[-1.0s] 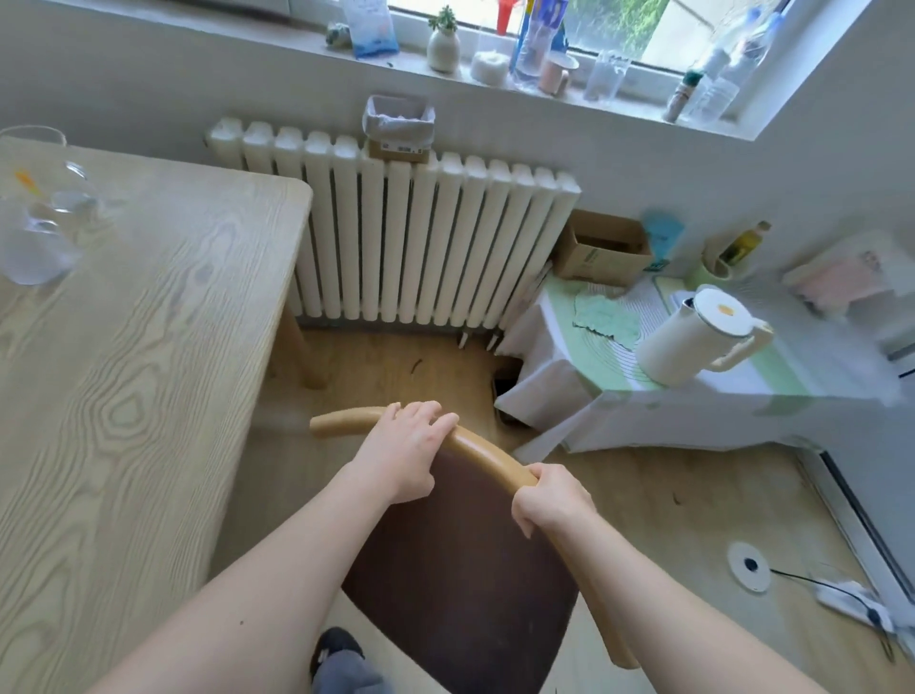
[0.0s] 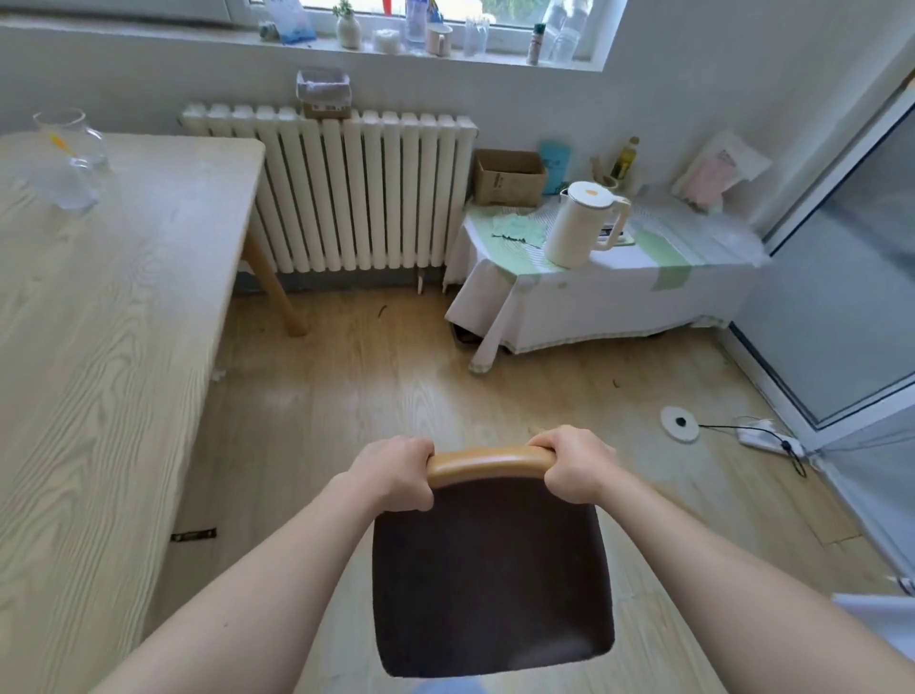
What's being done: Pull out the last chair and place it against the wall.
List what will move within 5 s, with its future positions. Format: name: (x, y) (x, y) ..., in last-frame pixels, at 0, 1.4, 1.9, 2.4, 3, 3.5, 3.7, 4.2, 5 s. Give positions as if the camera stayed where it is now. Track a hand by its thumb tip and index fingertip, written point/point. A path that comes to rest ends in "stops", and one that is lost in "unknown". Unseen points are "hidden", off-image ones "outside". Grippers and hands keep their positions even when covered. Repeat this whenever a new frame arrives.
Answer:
right hand: (560, 472)/(518, 459) outside unknown

